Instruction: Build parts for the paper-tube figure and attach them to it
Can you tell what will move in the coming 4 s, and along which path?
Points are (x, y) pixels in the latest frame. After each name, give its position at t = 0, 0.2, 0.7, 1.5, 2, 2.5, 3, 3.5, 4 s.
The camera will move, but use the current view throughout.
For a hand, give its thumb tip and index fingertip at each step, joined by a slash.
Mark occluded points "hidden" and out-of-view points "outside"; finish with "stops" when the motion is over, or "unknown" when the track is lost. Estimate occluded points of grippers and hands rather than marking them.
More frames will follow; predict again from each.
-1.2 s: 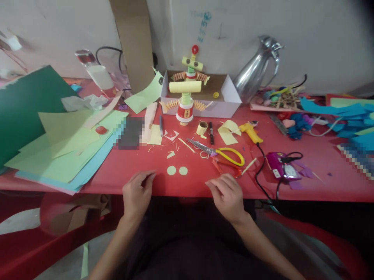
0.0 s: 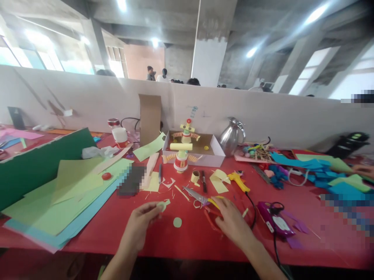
light green paper circle: (161, 206) (169, 199) (181, 198) (179, 199) (167, 216) (167, 219) (173, 219) (173, 219) (171, 223)
light green paper circle: (177, 222) (177, 222) (177, 222) (177, 222) (177, 222) (179, 220) (185, 216) (185, 218) (185, 223)
red and yellow handled scissors: (206, 202) (206, 201) (205, 213) (206, 215) (209, 202) stops
left hand: (164, 204)/(163, 206) (170, 198)/(168, 200) (182, 194)/(181, 197) (183, 195)/(181, 198) (168, 215)/(167, 211) (162, 238)/(166, 220) (169, 239)/(171, 219) (171, 242)/(175, 221) (157, 237)/(161, 231)
right hand: (223, 216)/(211, 197) (215, 218)/(210, 197) (210, 231)/(203, 215) (206, 231)/(202, 218) (217, 212)/(211, 197) (185, 242)/(181, 221) (186, 235)/(185, 218) (185, 238)/(185, 219) (192, 234)/(190, 230)

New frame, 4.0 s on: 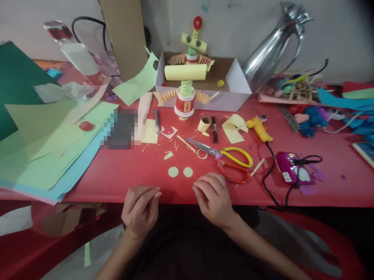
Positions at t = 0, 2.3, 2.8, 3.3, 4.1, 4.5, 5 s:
long pale pink paper strip: (89, 103) (89, 103) (78, 108) (50, 85) (141, 166) (147, 186) (125, 169)
left hand: (157, 192)/(160, 189) (98, 153)/(101, 148) (76, 123)/(77, 123) (56, 106)/(47, 103) (153, 170)/(148, 165) (162, 191)/(156, 169) (155, 162)/(155, 163)

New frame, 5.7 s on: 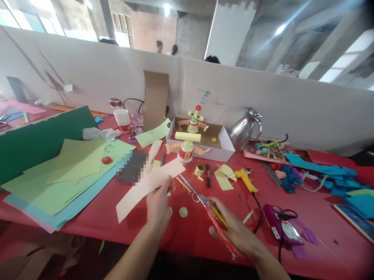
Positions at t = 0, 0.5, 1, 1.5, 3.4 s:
red and yellow handled scissors: (207, 204) (202, 202) (208, 206) (223, 210) (223, 229)
long pale pink paper strip: (147, 184) (150, 192) (126, 172) (81, 175) (105, 172)
small pale pink paper square: hidden (185, 168) (173, 176) (173, 176) (208, 188)
left hand: (171, 176)/(168, 178) (178, 179)/(175, 181) (142, 174)/(138, 179) (130, 170)/(131, 172) (214, 189)/(208, 192)
right hand: (208, 227)/(206, 200) (199, 213)/(197, 201) (205, 218)/(205, 205) (221, 220)/(224, 205) (220, 237)/(209, 216)

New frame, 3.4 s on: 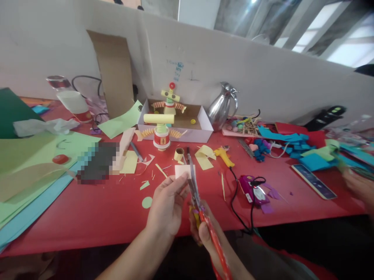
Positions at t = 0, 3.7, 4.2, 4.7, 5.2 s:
red and yellow handled scissors: (201, 210) hidden (195, 228) stops
small pale pink paper square: (183, 173) (182, 182) (182, 184) (181, 187) (178, 186)
left hand: (188, 174)/(183, 178) (171, 185)/(169, 187) (173, 189)/(170, 191) (171, 188)/(169, 192) (169, 187)/(167, 189)

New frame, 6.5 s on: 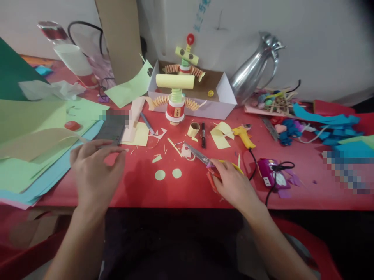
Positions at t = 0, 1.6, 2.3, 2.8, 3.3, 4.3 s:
yellow hot glue gun: (244, 136) (275, 125) (200, 176) (200, 176) (203, 177) (239, 148)
left hand: (126, 153)/(126, 151) (155, 191)/(167, 191) (162, 189)/(173, 185) (162, 188)/(173, 184) (163, 188)/(173, 184) (170, 182)/(173, 182)
right hand: (213, 172)/(210, 161) (264, 134)/(262, 130) (203, 188)/(202, 191) (201, 189)/(201, 187) (202, 190)/(203, 192) (184, 187)/(182, 182)

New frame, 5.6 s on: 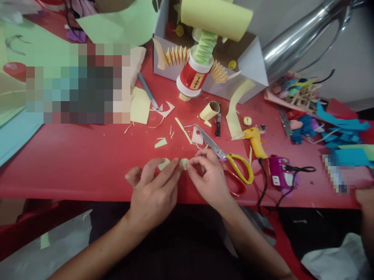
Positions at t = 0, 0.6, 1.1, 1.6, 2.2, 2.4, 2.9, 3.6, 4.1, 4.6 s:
small pale pink paper square: (198, 135) (198, 135) (198, 135) (198, 135) (198, 135) (198, 135) (198, 135) (198, 135) (197, 129) (193, 122)
left hand: (172, 178)/(185, 166) (173, 178)/(183, 167) (173, 178)/(183, 167) (172, 177)/(182, 169) (154, 172)/(155, 173) (145, 171)/(146, 172) (162, 179)/(172, 165) (110, 127)/(125, 126) (198, 135)/(192, 137) (188, 122)/(185, 124)
right hand: (190, 165)/(188, 166) (193, 164)/(194, 165) (191, 178)/(189, 161) (199, 179)/(198, 165) (199, 195)/(193, 191) (198, 197)/(190, 191) (183, 187)/(183, 168) (225, 172)/(221, 166) (253, 149)/(256, 142) (250, 145)/(260, 134)

